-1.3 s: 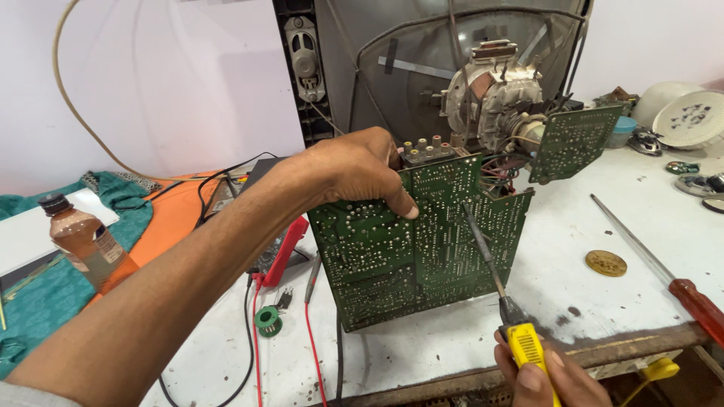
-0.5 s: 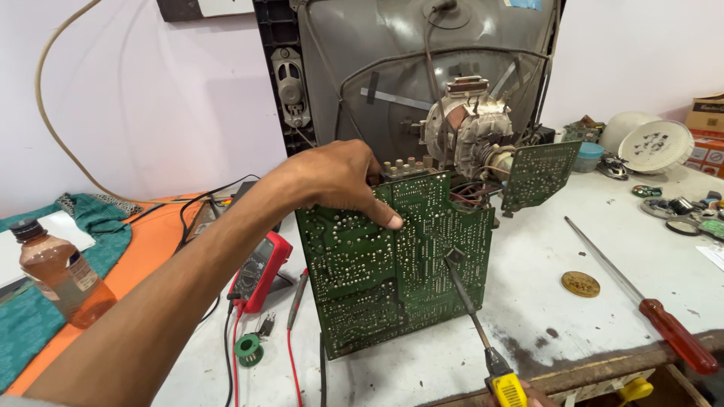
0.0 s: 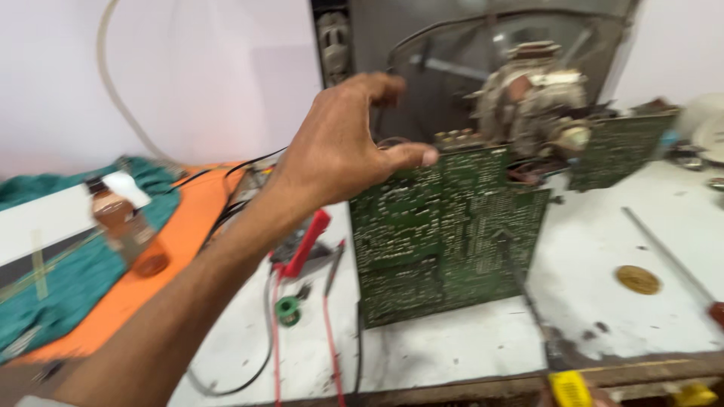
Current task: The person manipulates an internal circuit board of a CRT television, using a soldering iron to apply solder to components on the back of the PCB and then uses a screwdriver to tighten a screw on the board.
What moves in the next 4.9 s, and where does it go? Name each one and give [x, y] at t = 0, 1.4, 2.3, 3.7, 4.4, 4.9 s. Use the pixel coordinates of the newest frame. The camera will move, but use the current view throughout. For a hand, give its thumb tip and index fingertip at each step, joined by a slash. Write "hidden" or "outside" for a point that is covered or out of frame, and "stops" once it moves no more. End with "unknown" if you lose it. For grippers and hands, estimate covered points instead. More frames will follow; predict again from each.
yellow soldering iron: [557, 360] [522, 386] [581, 338] [702, 243] [702, 242] [716, 255]
green solder wire spool: [287, 310] [271, 314] [447, 387] [629, 262] [625, 262] [609, 324]
left hand: [425, 165]/[390, 99] [285, 320]/[283, 288] [457, 385]/[459, 379] [633, 263]/[621, 260] [638, 266]/[625, 264] [631, 315]/[614, 310]
right hand: [545, 378]/[521, 364] [514, 393]/[504, 371] [562, 387]/[550, 361] [646, 288]/[672, 250] [652, 285]/[672, 251] [685, 283]/[699, 263]

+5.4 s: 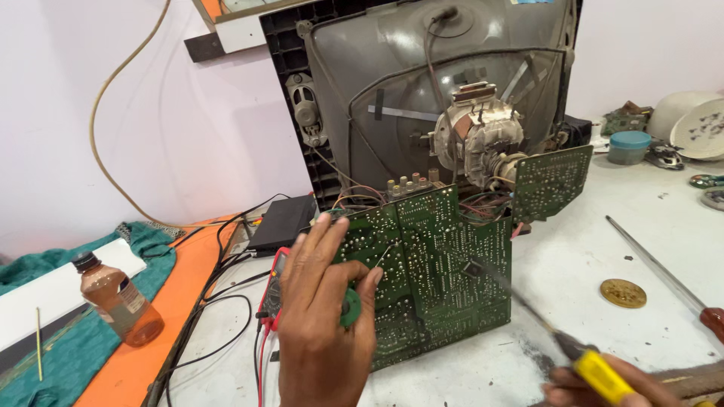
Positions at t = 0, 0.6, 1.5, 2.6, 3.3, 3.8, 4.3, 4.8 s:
yellow soldering iron: [572, 348] [510, 322] [500, 319] [485, 334] [461, 341] [460, 343] [456, 342] [452, 343]
green solder wire spool: [350, 306] [368, 285] [371, 281] stops
left hand: [374, 270]/[361, 274] [386, 264]/[377, 268] [389, 260]/[380, 263] stops
right hand: [616, 383]/[592, 360] [567, 345]/[535, 324] [549, 345]/[529, 325] [513, 375]/[512, 344] [466, 387]/[474, 356] [464, 388]/[472, 358] [459, 386]/[467, 358] [454, 384]/[466, 356]

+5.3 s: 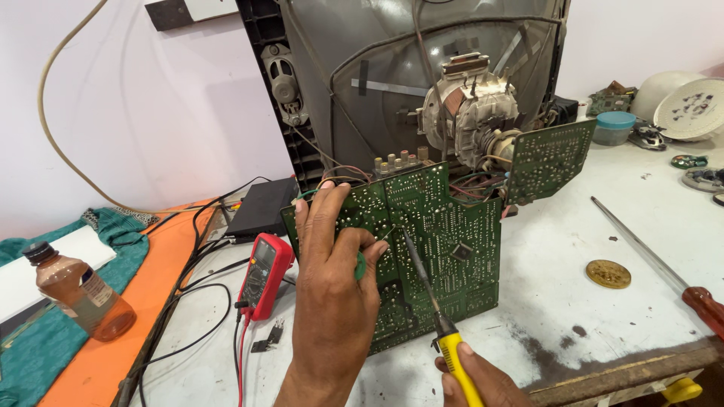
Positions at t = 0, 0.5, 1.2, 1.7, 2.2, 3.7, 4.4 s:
yellow soldering iron: [445, 328] [449, 328] [478, 310] [479, 310] [475, 313] [452, 324] [462, 317]
right hand: [456, 370]/[457, 343] [453, 374]/[459, 340] [518, 350]/[508, 328] [523, 348]/[508, 327] [516, 351]/[509, 326] [465, 368]/[463, 338] [490, 360]/[489, 333]

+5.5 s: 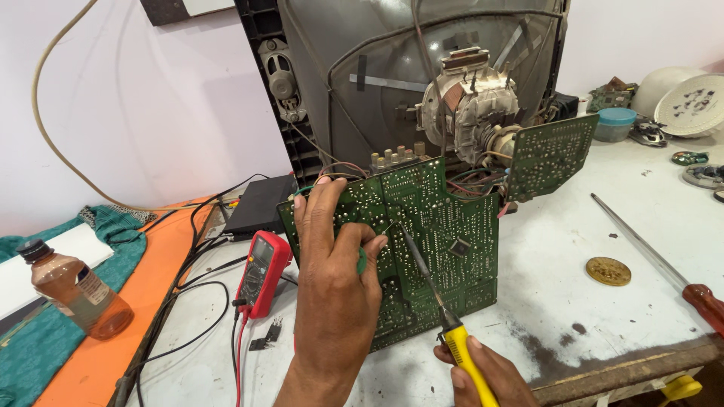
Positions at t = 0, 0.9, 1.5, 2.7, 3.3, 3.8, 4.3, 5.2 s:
yellow soldering iron: [450, 321] [449, 317] [450, 313] [467, 304] [468, 301] [468, 300] [465, 306] [463, 305]
right hand: [461, 369]/[470, 335] [461, 365]/[470, 331] [462, 366]/[471, 325] [505, 345]/[497, 316] [510, 340]/[497, 315] [511, 335]/[497, 312] [499, 348]/[494, 320] [496, 348]/[492, 319]

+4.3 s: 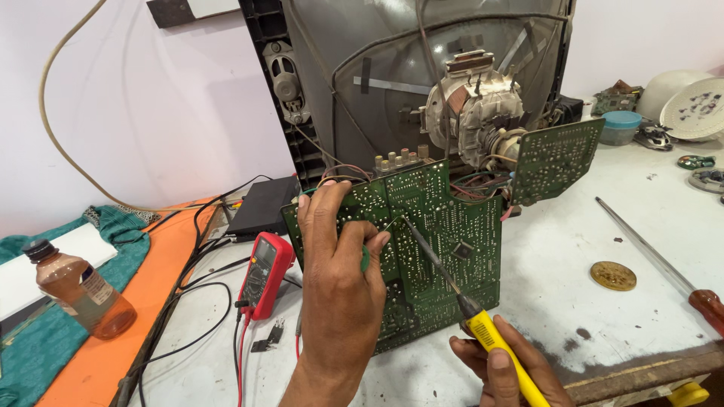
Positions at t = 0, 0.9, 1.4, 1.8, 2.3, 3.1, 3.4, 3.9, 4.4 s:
right hand: [503, 351]/[498, 323] [500, 351]/[497, 323] [492, 354]/[494, 328] [497, 352]/[495, 326] [512, 338]/[498, 314] [491, 355]/[492, 328] stops

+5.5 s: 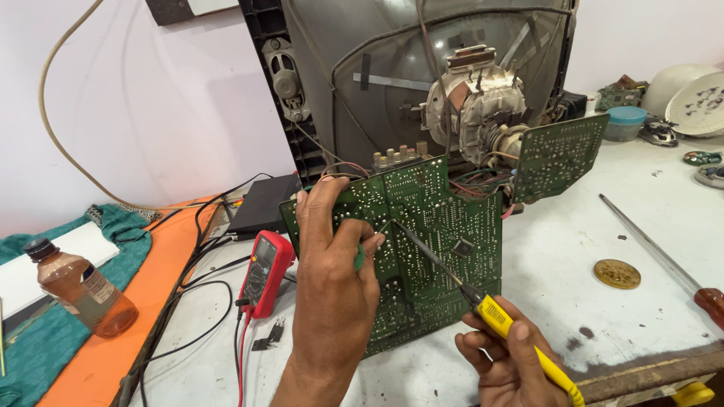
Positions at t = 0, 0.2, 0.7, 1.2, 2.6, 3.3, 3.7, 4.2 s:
yellow soldering iron: [474, 296] [474, 297] [474, 296] [474, 296] [470, 295] [468, 295] [463, 298] [459, 299]
right hand: [526, 324]/[499, 305] [527, 322]/[496, 303] [527, 319]/[497, 303] [528, 320]/[498, 301] [517, 320]/[491, 301] [510, 322]/[489, 303] [504, 321]/[480, 306] [494, 323]/[475, 308]

